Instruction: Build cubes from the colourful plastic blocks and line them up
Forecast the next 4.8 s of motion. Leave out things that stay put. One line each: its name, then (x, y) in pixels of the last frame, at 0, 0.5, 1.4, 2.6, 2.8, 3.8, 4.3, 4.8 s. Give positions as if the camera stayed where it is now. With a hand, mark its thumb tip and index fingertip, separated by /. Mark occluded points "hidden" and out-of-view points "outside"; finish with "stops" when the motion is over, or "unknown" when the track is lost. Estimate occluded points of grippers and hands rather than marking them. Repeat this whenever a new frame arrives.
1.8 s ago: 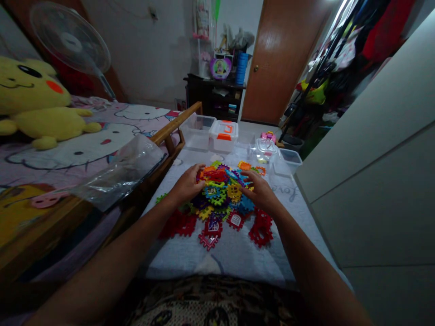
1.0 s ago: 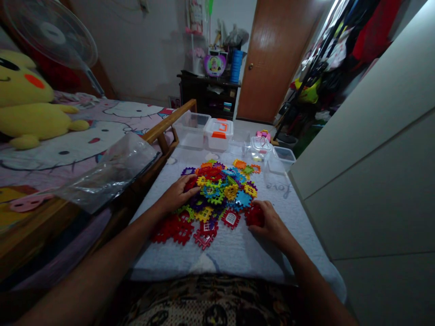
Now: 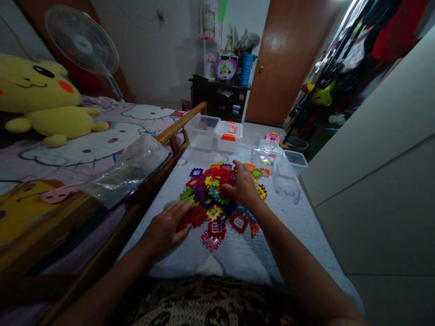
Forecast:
left hand: (188, 224)/(194, 203) (183, 206)/(185, 192) (209, 174)/(206, 163) (200, 173)/(205, 169) (202, 176)/(205, 170) (204, 177)/(209, 172) (196, 170)/(202, 167) (201, 174)/(203, 170)
right hand: (225, 184)/(231, 161) (241, 183)/(242, 171) (255, 203)/(256, 185) (210, 192)/(212, 167) (219, 216)/(223, 178) (226, 187)/(222, 171) (203, 193)/(208, 176) (215, 166)/(219, 160)

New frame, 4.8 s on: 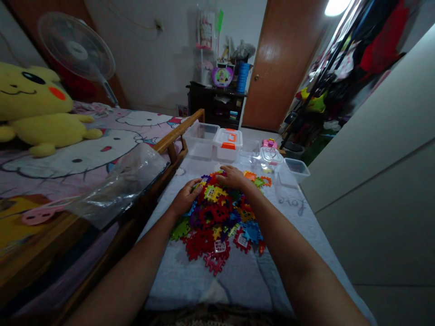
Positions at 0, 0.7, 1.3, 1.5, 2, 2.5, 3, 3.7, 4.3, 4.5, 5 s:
pile of colourful plastic blocks: (217, 216) (219, 217) (220, 218) (221, 218) (217, 222) (220, 223) stops
lime green square block: hidden (238, 197) (238, 197) (238, 197) (238, 197) (238, 197) (238, 197) (238, 197) (240, 201) (242, 203) (281, 190)
right hand: (216, 177)/(220, 170) (244, 175)/(243, 177) (252, 188)/(250, 190) (254, 188)/(254, 192) (214, 183)/(213, 177) (241, 186)/(237, 177) (258, 195)/(253, 189) (248, 202)/(248, 197) (249, 209)/(246, 201) (247, 212)/(246, 204) (275, 195)/(282, 184)

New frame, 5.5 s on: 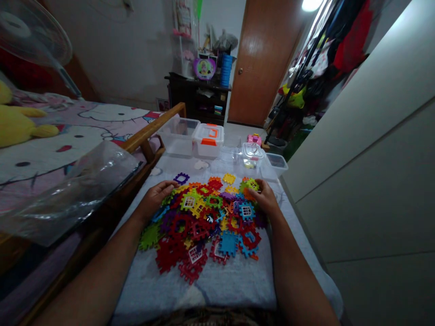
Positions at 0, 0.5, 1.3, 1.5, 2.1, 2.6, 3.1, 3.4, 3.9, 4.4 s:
lime green square block: (251, 185) (268, 188) (267, 193) stops
right hand: (249, 189)/(254, 182) (262, 190)/(269, 183) (245, 193)/(242, 189) (249, 189)/(244, 182) (254, 213)/(253, 204) (243, 199)/(242, 189) (248, 202)/(245, 196) (241, 204)/(237, 199) (241, 205)/(237, 199) (237, 190)/(233, 185)

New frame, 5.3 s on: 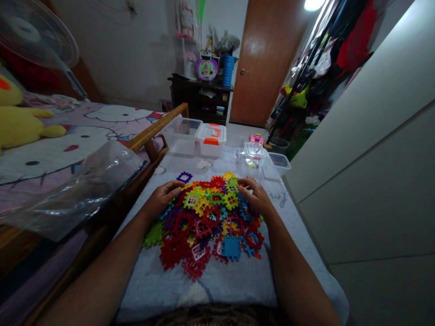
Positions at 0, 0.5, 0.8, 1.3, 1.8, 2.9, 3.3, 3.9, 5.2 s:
lime green square block: (269, 193) (269, 193) (269, 193) (269, 193) (269, 193) (269, 193) (269, 193) (269, 193) (279, 194)
lime green square block: (232, 186) (233, 184) (264, 180) (262, 192) hidden (265, 194) (265, 194) (265, 194) (277, 194)
lime green square block: hidden hidden (233, 181) (233, 181) (233, 181) (229, 188) (228, 187) (268, 188) (276, 192)
right hand: (239, 191)/(236, 185) (240, 191)/(237, 189) (266, 182)/(264, 182) (259, 196)/(264, 190) (245, 185)/(246, 178) (231, 190)/(229, 182) (232, 190)/(229, 187) (273, 185)/(271, 184) (272, 195)/(284, 190)

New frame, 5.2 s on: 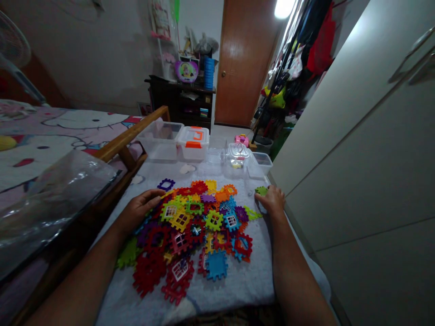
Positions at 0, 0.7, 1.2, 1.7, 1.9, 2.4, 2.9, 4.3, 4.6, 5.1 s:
orange square block: (222, 196) (222, 196) (222, 196) (222, 196) (222, 196) (222, 196) (222, 196) (221, 196) (221, 196) (243, 195)
right hand: (257, 193)/(268, 187) (253, 181)/(256, 178) (252, 178)/(255, 176) (260, 193)/(269, 188) (258, 195)/(267, 192) (257, 193)/(266, 189) (256, 192)/(268, 190) (234, 201)/(224, 193) (230, 198)/(225, 199) (247, 188)/(243, 190)

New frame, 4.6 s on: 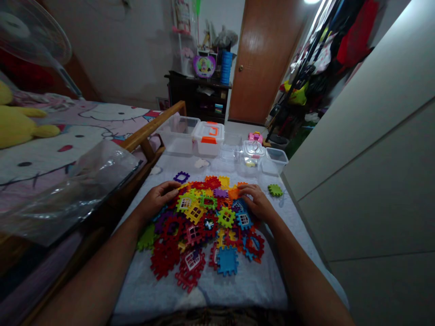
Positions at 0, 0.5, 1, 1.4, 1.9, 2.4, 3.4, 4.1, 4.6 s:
orange square block: (234, 193) (256, 194) (256, 196) (256, 198) (256, 198) (256, 197) (260, 195) (259, 190) (258, 189)
orange square frame block: (243, 187) (243, 187) (242, 188) (257, 183) (256, 194) (257, 194) (260, 193) (259, 188) (258, 187)
right hand: (243, 196)/(238, 196) (262, 187)/(257, 189) (248, 192)/(242, 184) (260, 185)/(258, 178) (260, 191)/(256, 189) (253, 198)/(261, 193) (265, 202)/(257, 186) (265, 195)/(263, 178) (261, 197)/(256, 185)

